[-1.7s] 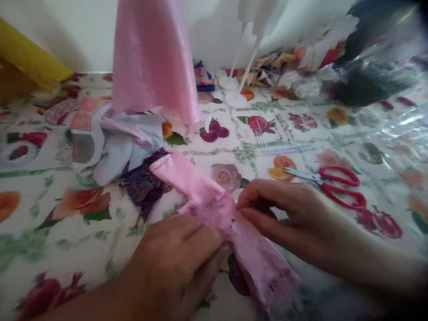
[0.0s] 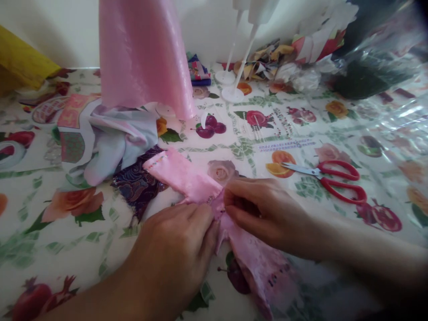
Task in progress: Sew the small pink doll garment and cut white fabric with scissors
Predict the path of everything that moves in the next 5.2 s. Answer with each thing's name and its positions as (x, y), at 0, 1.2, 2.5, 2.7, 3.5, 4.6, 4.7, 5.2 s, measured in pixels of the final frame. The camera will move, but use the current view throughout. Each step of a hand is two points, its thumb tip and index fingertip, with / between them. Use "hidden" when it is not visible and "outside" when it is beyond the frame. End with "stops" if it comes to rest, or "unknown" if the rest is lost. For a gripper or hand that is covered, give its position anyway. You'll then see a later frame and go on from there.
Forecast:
small pink satin doll garment: (221, 217) (219, 215) (224, 214) (226, 214) (223, 218) (242, 223) stops
left hand: (214, 223)/(211, 240) (218, 224)/(213, 235) (219, 227)/(212, 232) (218, 226)/(210, 234) (216, 215)/(202, 234) (239, 201)/(227, 221) (244, 211)/(234, 231) (243, 221)/(235, 247)
right hand: (236, 207)/(240, 217) (247, 228)/(226, 226) (250, 214)/(242, 211) (253, 208)/(251, 210) (255, 269)/(228, 270) unknown

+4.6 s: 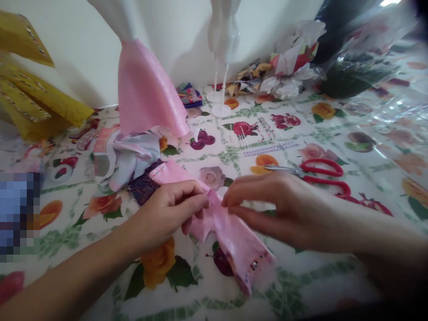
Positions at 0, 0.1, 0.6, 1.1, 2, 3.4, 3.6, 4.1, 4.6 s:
left hand: (211, 196)/(205, 212) (213, 202)/(208, 218) (212, 209)/(207, 228) (209, 212)/(206, 229) (211, 214)/(204, 228) (210, 212)/(203, 226) (210, 207)/(207, 220) (218, 208)/(214, 223) (212, 210)/(209, 224)

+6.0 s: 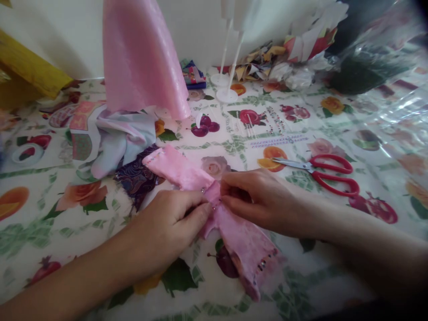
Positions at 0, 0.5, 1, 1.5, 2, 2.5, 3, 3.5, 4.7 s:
left hand: (213, 205)/(198, 229) (215, 208)/(204, 226) (214, 210)/(209, 219) (217, 209)/(210, 218) (215, 211)/(207, 220) (215, 211)/(212, 224) (215, 192)/(197, 234) (215, 191)/(204, 232) (209, 213)/(207, 217)
right hand: (229, 198)/(238, 205) (227, 199)/(237, 205) (227, 197)/(236, 204) (227, 195)/(239, 199) (226, 197)/(231, 205) (223, 196)/(223, 204) (220, 209)/(224, 210) (221, 208)/(228, 212) (222, 202)/(225, 214)

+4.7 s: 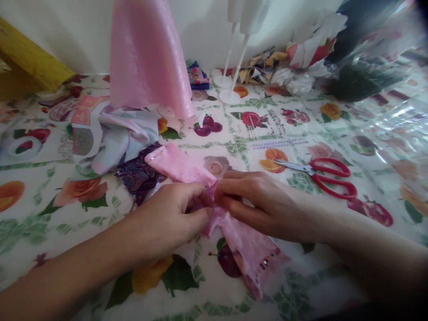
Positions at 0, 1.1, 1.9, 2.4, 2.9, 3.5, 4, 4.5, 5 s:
left hand: (212, 212)/(209, 217) (207, 210)/(203, 220) (204, 212)/(201, 215) (208, 211)/(204, 215) (206, 213)/(203, 214) (193, 219)/(203, 223) (206, 241)/(216, 235) (207, 246)/(212, 239) (202, 243)/(207, 244)
right hand: (226, 201)/(228, 213) (228, 198)/(231, 209) (231, 199)/(231, 202) (217, 204)/(221, 206) (228, 193)/(232, 199) (231, 203)/(225, 208) (226, 205)/(227, 209) (219, 210)/(222, 208) (231, 202)/(222, 205)

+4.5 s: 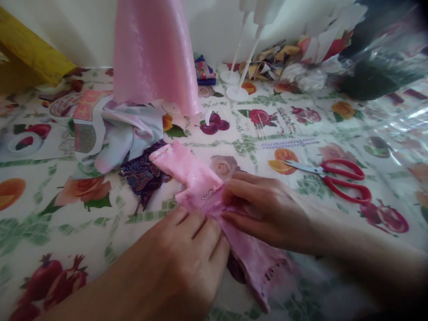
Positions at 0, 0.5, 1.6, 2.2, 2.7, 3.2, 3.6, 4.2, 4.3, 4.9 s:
left hand: (217, 252)/(220, 244) (212, 248)/(216, 249) (209, 243)/(219, 240) (211, 242)/(219, 239) (210, 245)/(219, 240) (211, 240)/(219, 238) (210, 214)/(217, 204) (215, 216)/(220, 214) (214, 215)/(219, 214) (212, 213)/(217, 214)
right hand: (228, 213)/(231, 211) (241, 204)/(231, 208) (237, 211)/(231, 208) (231, 213)/(232, 209) (229, 202)/(227, 203) (233, 207)/(231, 205) (232, 210)/(232, 205) (235, 206)/(234, 203) (234, 203)/(232, 202) (226, 200)/(228, 201)

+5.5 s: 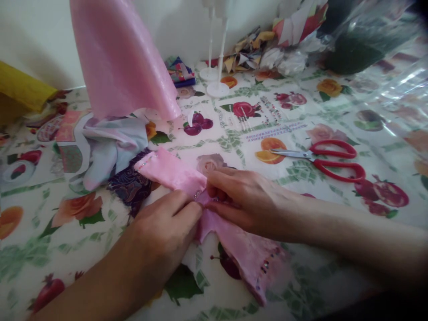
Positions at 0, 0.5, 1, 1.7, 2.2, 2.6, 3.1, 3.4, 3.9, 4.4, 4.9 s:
left hand: (194, 217)/(204, 212) (195, 218)/(203, 216) (191, 215)/(197, 219) (182, 212)/(189, 220) (194, 232)/(200, 237) (198, 253)/(208, 246) (194, 256)/(207, 244) (196, 253)/(210, 241) (205, 252)/(213, 238) (228, 264)/(227, 225) (229, 292)/(229, 229)
right hand: (212, 203)/(218, 202) (210, 203)/(217, 201) (209, 201)/(215, 199) (211, 205)/(216, 200) (225, 185)/(220, 190) (222, 202)/(217, 209) (215, 185)/(212, 174) (200, 210)/(193, 172) (227, 191)/(226, 198) (221, 196)/(225, 195) (217, 189)/(230, 186)

